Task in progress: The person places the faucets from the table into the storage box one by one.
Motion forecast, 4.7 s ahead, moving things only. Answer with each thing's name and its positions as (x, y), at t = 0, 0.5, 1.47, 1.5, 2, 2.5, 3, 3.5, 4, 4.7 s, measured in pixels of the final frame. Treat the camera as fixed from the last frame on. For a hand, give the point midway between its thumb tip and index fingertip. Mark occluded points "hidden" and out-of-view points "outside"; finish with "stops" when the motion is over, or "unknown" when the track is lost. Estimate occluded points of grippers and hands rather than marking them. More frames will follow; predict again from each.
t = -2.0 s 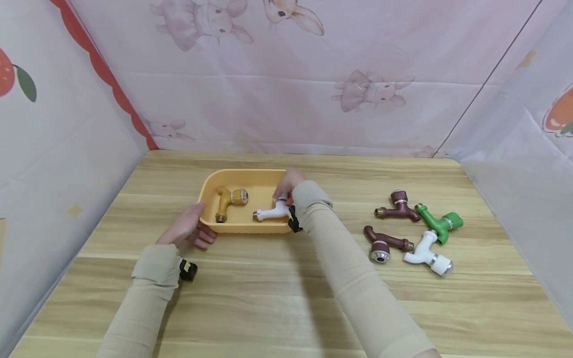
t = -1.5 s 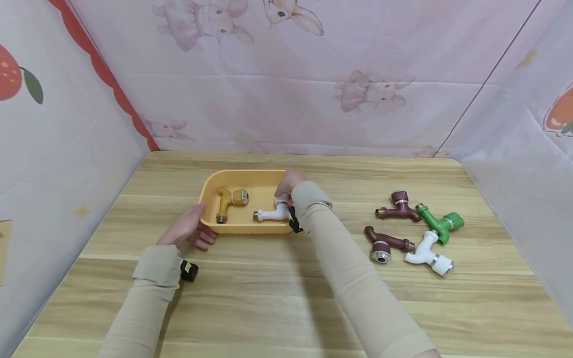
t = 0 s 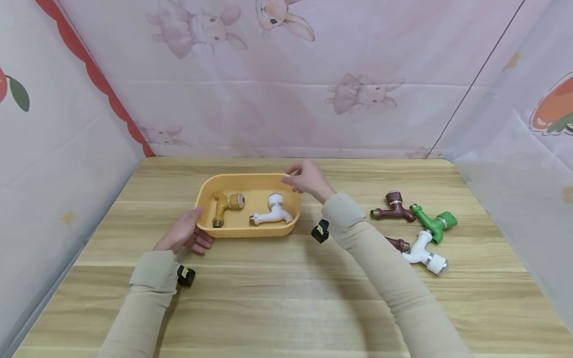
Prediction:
right hand: (280, 178) (286, 180) (310, 188) (311, 189) (326, 195) (343, 198) (360, 206) (377, 204) (389, 201) (390, 202)

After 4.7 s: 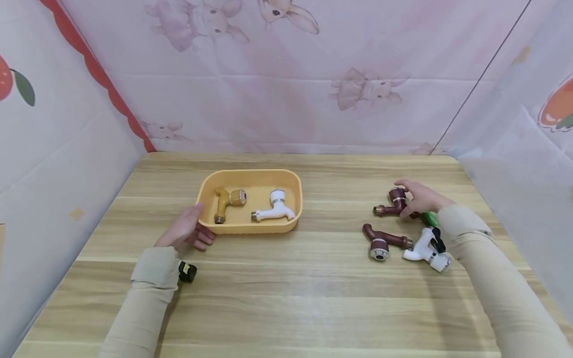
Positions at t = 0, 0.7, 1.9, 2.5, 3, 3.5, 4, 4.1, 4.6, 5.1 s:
maroon faucet: (397, 207) (395, 205) (397, 205) (398, 206) (401, 204) (397, 201) (392, 197) (391, 196) (387, 189) (381, 188)
right hand: (392, 199) (392, 201) (394, 201) (395, 201) (399, 198) (396, 194) (390, 190) (389, 189) (386, 182) (380, 181)

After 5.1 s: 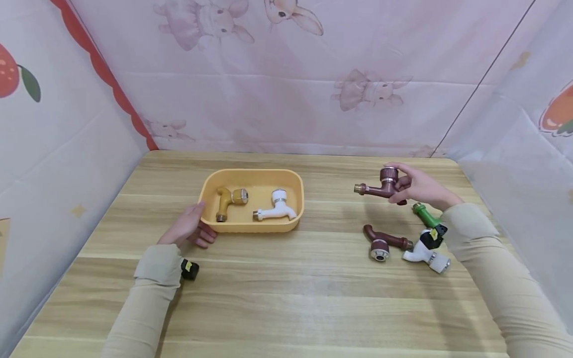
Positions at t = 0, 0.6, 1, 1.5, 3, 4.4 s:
maroon faucet: (386, 188) (373, 184) (365, 181) (356, 174) (321, 170) (284, 176)
right hand: (382, 183) (368, 178) (361, 175) (352, 168) (318, 163) (280, 169)

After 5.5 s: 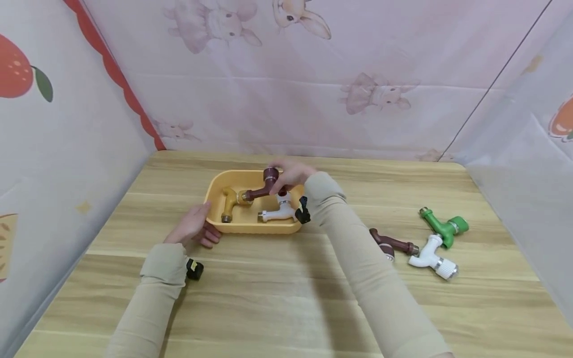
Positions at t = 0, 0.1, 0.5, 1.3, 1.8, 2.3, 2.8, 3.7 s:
maroon faucet: (268, 187) (266, 188) (264, 193) (263, 202) stops
right hand: (265, 180) (264, 182) (261, 187) (266, 194) (271, 192) (270, 190) (273, 183) (286, 184)

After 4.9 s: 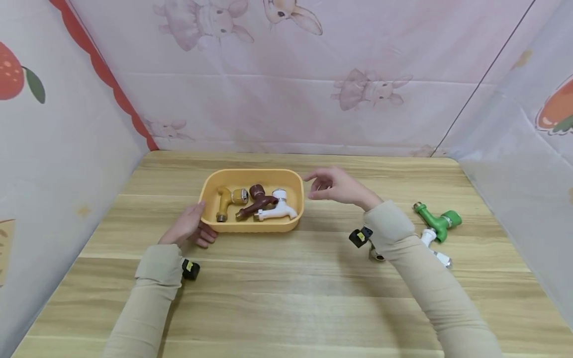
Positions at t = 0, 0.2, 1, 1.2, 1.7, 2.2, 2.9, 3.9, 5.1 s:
maroon faucet: (376, 253) (376, 253) (376, 253) (376, 253) (376, 253) (376, 253) (376, 253) (382, 237) (380, 237)
right hand: (303, 189) (308, 193) (336, 208) (344, 211) (355, 215) (365, 222) (371, 228) (375, 241) (372, 242)

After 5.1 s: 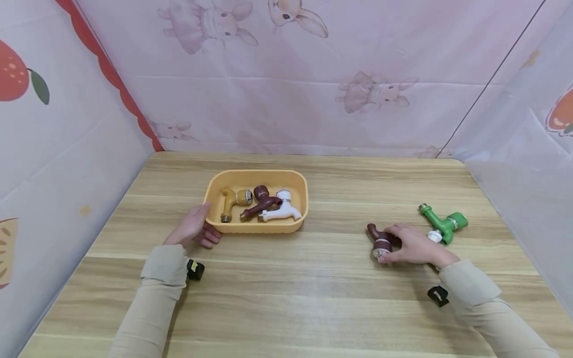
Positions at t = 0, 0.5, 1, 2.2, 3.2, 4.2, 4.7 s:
maroon faucet: (385, 240) (383, 234) (380, 229) (361, 208) (336, 195) (312, 185) (299, 184)
right hand: (376, 243) (374, 239) (371, 234) (351, 215) (327, 204) (304, 194) (291, 193)

